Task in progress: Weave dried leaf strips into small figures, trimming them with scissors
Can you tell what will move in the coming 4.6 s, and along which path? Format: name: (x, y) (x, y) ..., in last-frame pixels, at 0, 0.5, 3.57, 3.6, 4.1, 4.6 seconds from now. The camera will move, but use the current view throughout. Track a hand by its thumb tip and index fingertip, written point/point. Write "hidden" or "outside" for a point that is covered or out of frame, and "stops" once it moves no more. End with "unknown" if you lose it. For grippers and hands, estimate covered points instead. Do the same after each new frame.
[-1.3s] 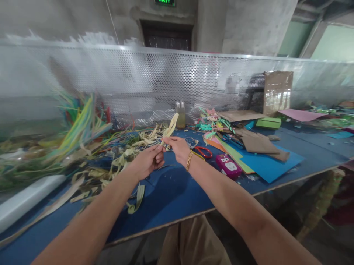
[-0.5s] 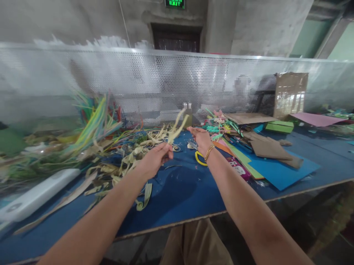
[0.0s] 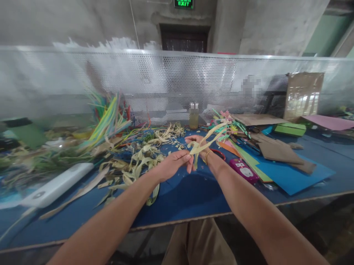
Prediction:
pale woven leaf figure: (197, 149) (209, 173) (163, 122) (163, 125) (161, 136) (165, 135)
thin leaf tying strip: hidden hidden (180, 124) (178, 126) (218, 112) (173, 137)
left hand: (192, 155)/(192, 166) (198, 177)/(192, 194) (163, 131)/(165, 135) (165, 132)/(167, 136) (160, 142)/(160, 145) (165, 141)/(165, 144)
right hand: (185, 140)/(185, 139) (141, 148)/(136, 145) (180, 121)/(180, 123) (180, 121)/(180, 123) (220, 114)/(222, 114) (172, 142)/(171, 139)

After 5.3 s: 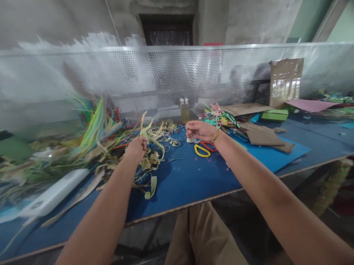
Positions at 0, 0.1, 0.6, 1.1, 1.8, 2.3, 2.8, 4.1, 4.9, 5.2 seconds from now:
pale woven leaf figure: (147, 133) (145, 133) (160, 123) (173, 133) (166, 130) (174, 130) (176, 132) (182, 143) (189, 149) (189, 149)
thin leaf tying strip: (188, 132) (190, 132) (170, 138) (175, 139) (175, 139) (175, 139) (177, 137) (179, 137) stops
right hand: (186, 128)/(189, 130) (189, 127)/(191, 130) (177, 144)/(176, 146) (177, 140)/(177, 141) (181, 138)/(181, 140) (176, 141)/(177, 141) (178, 138)/(179, 138) (181, 130)/(181, 133) (183, 135)/(183, 138) (182, 135)/(181, 135)

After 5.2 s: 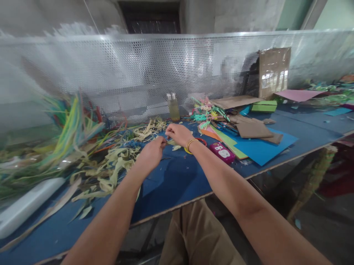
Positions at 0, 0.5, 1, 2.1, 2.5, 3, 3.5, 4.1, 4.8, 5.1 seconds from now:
pale woven leaf figure: (175, 147) (150, 129) (153, 129) (158, 138) (167, 142) (161, 135) (163, 131) (159, 129) (153, 131) (162, 136)
thin leaf tying strip: (166, 137) (157, 135) (158, 139) hidden hidden hidden hidden hidden (159, 139) hidden
left hand: (165, 146)/(167, 147) (153, 140)/(150, 139) (155, 140)/(152, 138) (158, 139)/(154, 139) (163, 143)/(163, 147) (157, 139)/(154, 141) (159, 139)/(158, 138) (160, 140)/(157, 135) (156, 138)/(154, 139) (160, 140)/(156, 140)
right hand: (167, 133)/(167, 133) (160, 134)/(161, 136) (159, 141)/(159, 142) (158, 140)/(159, 142) (163, 136)/(161, 139) (164, 143)/(159, 142) (162, 140)/(154, 142) (164, 140)/(164, 141) (164, 141)/(164, 143) (164, 137)/(161, 139)

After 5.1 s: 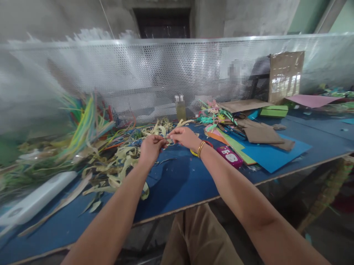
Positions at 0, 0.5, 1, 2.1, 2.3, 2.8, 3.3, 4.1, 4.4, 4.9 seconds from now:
pale woven leaf figure: (170, 137) (172, 140) (172, 132) (168, 131) (168, 131) (167, 131) (172, 131) (172, 139) (171, 152) (172, 151)
left hand: (168, 140)/(164, 141) (169, 139)/(168, 142) (169, 140)/(168, 139) (167, 140)/(165, 139) (168, 138)/(165, 140) (166, 141)/(165, 143) (169, 142)/(171, 141) (168, 140)/(169, 140) (173, 147)/(172, 145) (175, 151)/(173, 152)
right hand: (172, 138)/(169, 140) (173, 137)/(170, 142) (170, 140)/(162, 138) (174, 139)/(170, 140) (172, 140)/(169, 142) (168, 141)/(168, 142) (171, 134)/(177, 138) unknown

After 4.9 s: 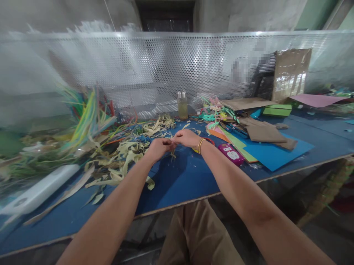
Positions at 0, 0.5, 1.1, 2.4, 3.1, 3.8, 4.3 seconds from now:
left hand: (177, 147)/(175, 148) (176, 143)/(172, 145) (176, 145)/(171, 145) (175, 148)/(168, 143) (170, 146)/(171, 144) (176, 150)/(172, 148) (169, 145)/(168, 146)
right hand: (172, 140)/(174, 144) (176, 143)/(167, 132) (174, 147)/(168, 139) (172, 145)/(173, 146) (172, 143)/(173, 145) stops

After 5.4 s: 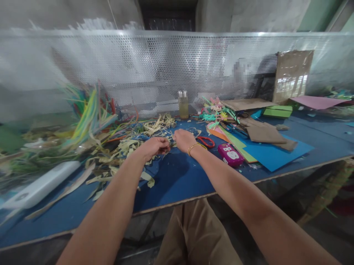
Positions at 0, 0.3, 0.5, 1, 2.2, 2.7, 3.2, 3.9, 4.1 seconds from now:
left hand: (172, 145)/(168, 147) (171, 139)/(170, 143) (174, 145)/(173, 142) (176, 145)/(172, 144) (175, 143)/(170, 143) (174, 143)/(168, 142) (174, 142)/(168, 142) (173, 140)/(168, 138) (170, 139)/(168, 135)

